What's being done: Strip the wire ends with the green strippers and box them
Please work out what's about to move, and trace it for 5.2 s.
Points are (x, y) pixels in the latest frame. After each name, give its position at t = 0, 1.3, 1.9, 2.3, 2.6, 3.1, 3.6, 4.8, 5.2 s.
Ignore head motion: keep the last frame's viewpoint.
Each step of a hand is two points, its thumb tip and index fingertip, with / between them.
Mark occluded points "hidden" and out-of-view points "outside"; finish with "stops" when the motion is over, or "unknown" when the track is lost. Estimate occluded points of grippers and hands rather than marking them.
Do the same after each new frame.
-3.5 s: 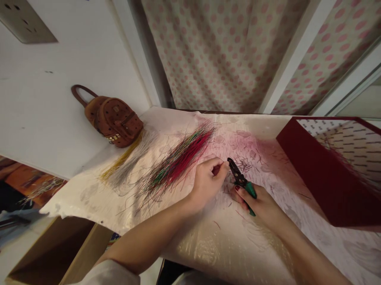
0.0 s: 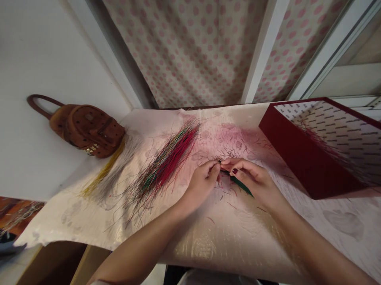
thin wire: (221, 165) (228, 171) (229, 171) (229, 172) (231, 173) (225, 172) (227, 175) (227, 173) (226, 170)
left hand: (221, 165)/(221, 176) (225, 171)/(229, 177) (225, 172)/(230, 177) (226, 173)/(228, 180) (228, 175)/(230, 182) (226, 172)/(225, 179) (228, 175)/(224, 183) (222, 174)/(225, 179) (223, 171)/(225, 178)
right hand: (233, 171)/(231, 175) (235, 169)/(232, 172) (235, 170)/(233, 171) (233, 170)/(234, 175) (232, 173)/(240, 181) (232, 177)/(227, 171) (232, 175)/(231, 178) (232, 172)/(230, 177) (234, 174)/(227, 167)

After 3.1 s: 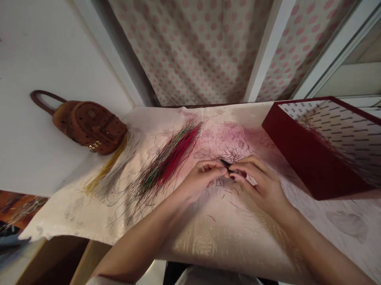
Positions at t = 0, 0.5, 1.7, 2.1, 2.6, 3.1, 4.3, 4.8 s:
right hand: (235, 175)/(229, 170) (234, 173)/(233, 176) (235, 171)/(232, 176) (237, 173)/(229, 165) (235, 173)/(232, 174) (242, 168)/(236, 165) (238, 172)/(236, 172) (236, 171)/(235, 173)

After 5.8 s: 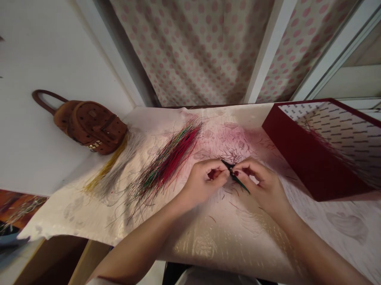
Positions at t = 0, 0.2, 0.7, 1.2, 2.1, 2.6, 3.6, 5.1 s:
left hand: (227, 173)/(226, 181) (228, 175)/(230, 182) (227, 171)/(225, 179) (227, 171)/(226, 178) (230, 174)/(228, 181) (232, 166)/(233, 179) (199, 145)/(199, 148) (186, 154)/(186, 154)
right hand: (237, 171)/(235, 174) (236, 170)/(239, 179) (236, 173)/(232, 168) (240, 168)/(235, 172) (240, 175)/(234, 175) (240, 165)/(233, 165) (232, 180)/(233, 188) (245, 176)/(245, 161)

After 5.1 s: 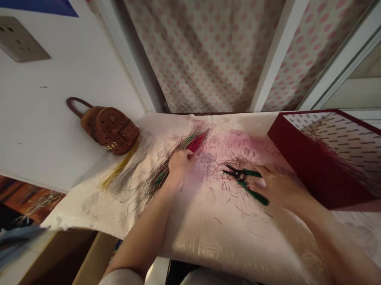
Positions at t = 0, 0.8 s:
right hand: (251, 181)/(250, 166) (252, 185)/(253, 175)

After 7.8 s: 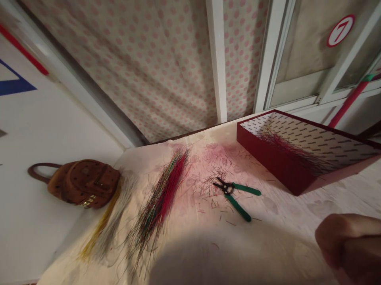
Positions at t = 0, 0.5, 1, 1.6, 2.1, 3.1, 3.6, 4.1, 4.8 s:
green-handled wire strippers: (229, 188) (229, 188) (229, 188) (226, 184) (225, 190) (223, 170) (232, 161) stops

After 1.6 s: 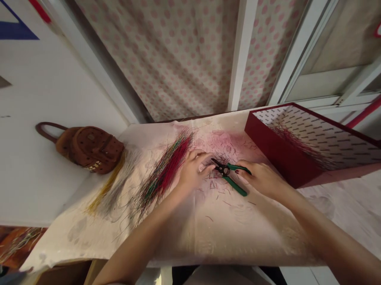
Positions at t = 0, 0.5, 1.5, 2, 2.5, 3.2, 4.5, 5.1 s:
green-handled wire strippers: (227, 169) (225, 175) (228, 155) (238, 148) (239, 148) (238, 151) (235, 152) (234, 153)
left hand: (213, 166)/(214, 157) (213, 160)/(212, 163) (207, 165)/(211, 182) (187, 172)/(187, 173) (175, 135)/(172, 137) (183, 159)/(182, 161) (183, 157)/(182, 160) (182, 150)/(181, 155)
right hand: (240, 170)/(234, 169) (238, 172)/(231, 173) (225, 163)/(219, 162) (234, 157)/(230, 154) (236, 156)/(229, 153) (235, 159)/(232, 159) (233, 162)/(227, 160) (233, 162)/(227, 159)

